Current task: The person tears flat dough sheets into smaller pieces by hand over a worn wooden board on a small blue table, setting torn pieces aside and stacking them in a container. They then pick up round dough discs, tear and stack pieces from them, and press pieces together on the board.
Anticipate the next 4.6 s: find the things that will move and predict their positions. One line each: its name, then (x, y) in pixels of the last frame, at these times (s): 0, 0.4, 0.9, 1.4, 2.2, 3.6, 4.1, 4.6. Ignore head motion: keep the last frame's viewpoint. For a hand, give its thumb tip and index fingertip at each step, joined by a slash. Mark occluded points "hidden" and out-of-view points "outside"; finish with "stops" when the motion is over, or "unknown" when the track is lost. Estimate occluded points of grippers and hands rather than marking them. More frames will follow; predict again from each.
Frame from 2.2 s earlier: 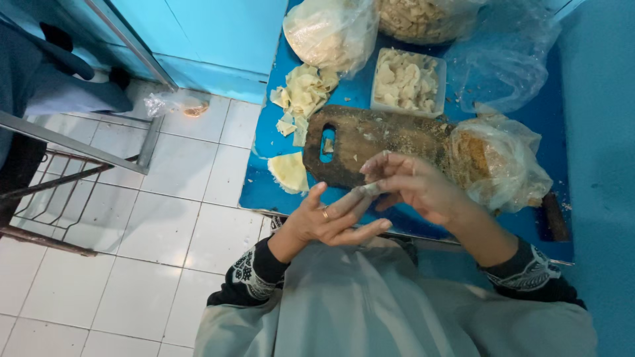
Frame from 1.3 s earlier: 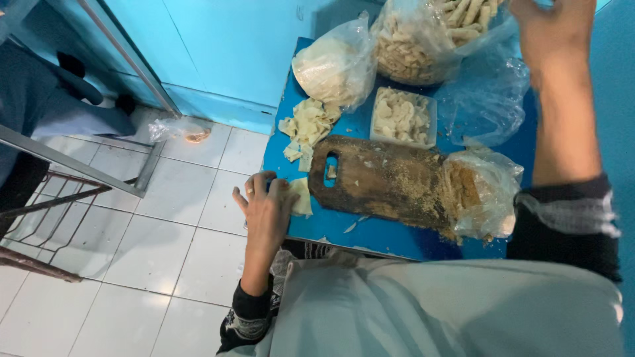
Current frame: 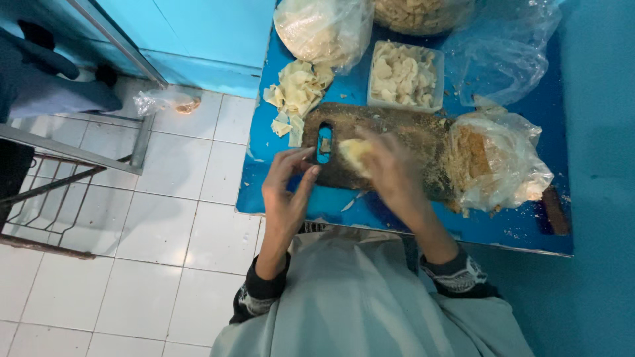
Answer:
stack of pale yellow dough sheets: (355, 156) (376, 172) (363, 165) (360, 173) (326, 162) (346, 180) (294, 164) (298, 170)
thin dough sheet: hidden hidden hidden hidden hidden (357, 179) (352, 148) (350, 152)
left hand: (317, 168)/(309, 150) (356, 174)/(362, 167) (347, 171)/(355, 164) (353, 172)/(352, 166) (313, 167)/(316, 163) (343, 174)/(341, 171) (288, 166)/(279, 151) (293, 173)/(286, 152)
right hand: (374, 156)/(368, 129) (385, 168)/(387, 142) (373, 167)/(369, 160) (380, 169)/(374, 168) (366, 168)/(365, 148) (361, 177)/(359, 171) (370, 160)/(368, 155) (362, 173)/(357, 146)

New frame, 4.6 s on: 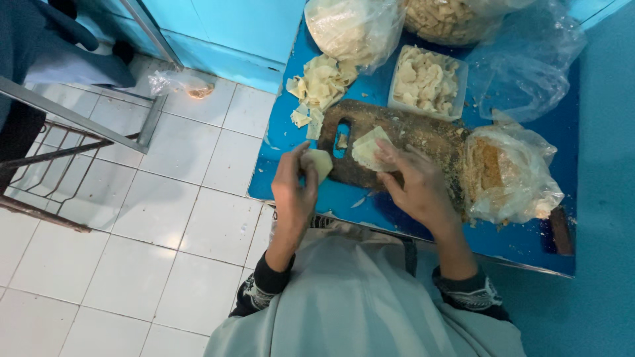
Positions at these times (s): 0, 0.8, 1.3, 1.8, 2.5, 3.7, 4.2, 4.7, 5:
stack of pale yellow dough sheets: (316, 164) (302, 162) stops
left hand: (311, 166)/(307, 145) (376, 172)/(373, 153) (381, 174)/(371, 155) (380, 177)/(371, 158) (379, 177)/(370, 161) (373, 175)/(367, 156) (351, 163)/(343, 151) (354, 159)/(346, 151) (357, 157)/(349, 154)
right hand: (381, 173)/(380, 146) (427, 123)/(429, 108) (418, 122)/(423, 110) (395, 164)/(379, 141) (395, 154)/(380, 129) (449, 175)/(430, 147) (442, 176)/(459, 142) (436, 169)/(439, 150) (400, 157)/(407, 132)

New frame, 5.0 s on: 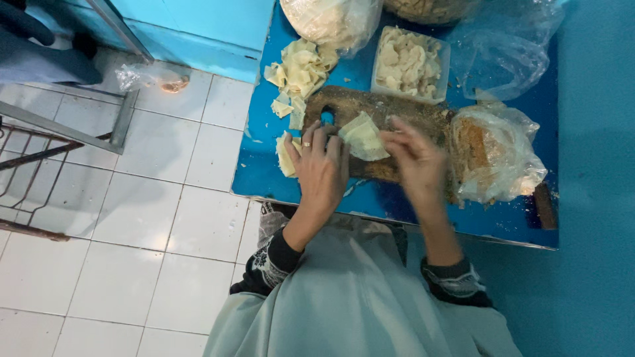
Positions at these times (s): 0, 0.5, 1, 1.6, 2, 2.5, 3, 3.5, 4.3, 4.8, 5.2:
thin dough sheet: (361, 139) (363, 139) (364, 139) (366, 140) (366, 138) (366, 135) (364, 126) (365, 126) (364, 124) (357, 124) (370, 117)
left hand: (346, 146)/(338, 144) (352, 147)/(348, 143) (355, 147)/(356, 135) (355, 152)/(356, 143) (359, 150)/(355, 144) (352, 152)/(356, 141) (356, 142)/(353, 137) (358, 140)/(356, 134) (355, 136)/(358, 126) (349, 143)/(351, 134) (350, 145)/(348, 140)
right hand: (390, 143)/(396, 117) (388, 152)/(392, 133) (384, 153)/(385, 148) (379, 151)/(384, 145) (377, 153)/(374, 142) (367, 167)/(373, 149) (368, 144)/(378, 136) (371, 142)/(377, 136) (374, 138)/(380, 131) (369, 110)/(385, 104) (381, 124)/(387, 117)

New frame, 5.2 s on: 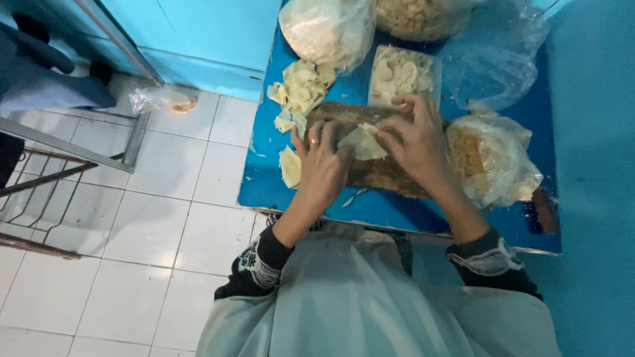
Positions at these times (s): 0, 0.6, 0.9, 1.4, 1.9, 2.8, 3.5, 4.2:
thin dough sheet: (366, 147) (366, 147) (366, 147) (383, 143) (373, 161) (365, 160) (362, 159) (361, 156)
left hand: (349, 156)/(347, 151) (342, 148)/(338, 141) (343, 146)/(340, 138) (372, 138)/(369, 131) (359, 164)/(358, 154) (347, 171)/(355, 150) (351, 172)/(349, 161) (346, 176)/(348, 165)
right hand: (378, 136)/(382, 129) outside (492, 117)/(495, 90) (473, 172)/(477, 151) (479, 164)/(480, 154) (385, 178)/(387, 165) (382, 172)/(387, 163) (366, 184)/(370, 169)

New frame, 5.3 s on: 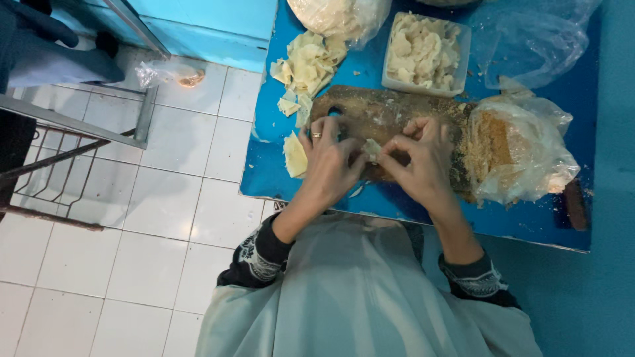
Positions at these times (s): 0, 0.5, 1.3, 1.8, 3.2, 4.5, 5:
stack of pale yellow dough sheets: (295, 156) (295, 156) (295, 156) (295, 156) (310, 154) (336, 163) (465, 203)
left hand: (363, 160)/(358, 148) (360, 161)/(361, 152) (354, 158)/(360, 147) (334, 163)/(331, 152) (303, 152)/(298, 130) (335, 147)/(329, 132) (332, 148)/(325, 134)
right hand: (380, 158)/(387, 150) (380, 159)/(386, 153) (373, 153)/(379, 149) (375, 145)/(375, 134) (487, 8)/outside (345, 187)/(337, 177) (473, 216)/(467, 209)

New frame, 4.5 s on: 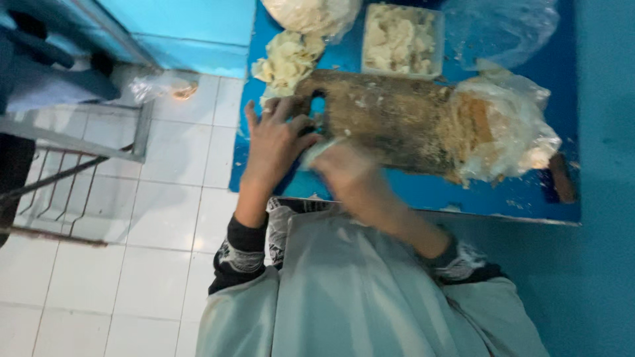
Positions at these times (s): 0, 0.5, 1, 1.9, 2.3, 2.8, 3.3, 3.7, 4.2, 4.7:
stack of pale yellow dough sheets: (317, 152) (451, 183) (599, 163) (555, 90) (580, 53) (384, 151) (361, 134) (354, 140) (299, 129) (341, 127)
thin dough sheet: hidden hidden hidden hidden hidden hidden hidden (385, 126) (367, 103) (354, 108)
left hand: (318, 138)/(311, 124) (314, 139)/(307, 126) (313, 140)/(309, 122) (312, 141)/(307, 121) (316, 140)/(310, 108) (376, 146)/(381, 141) (353, 142)/(360, 141) (349, 139)/(350, 138) (294, 133)/(285, 115) (334, 133)/(329, 107)
right hand: (329, 174)/(319, 165) (457, 195)/(451, 188) (620, 158)/(621, 158) (568, 71)/(571, 65) (592, 36)/(598, 23) (394, 137)/(391, 122) (372, 139)/(376, 127) (398, 130)/(395, 122) (372, 119)/(372, 115) (359, 147)/(359, 132)

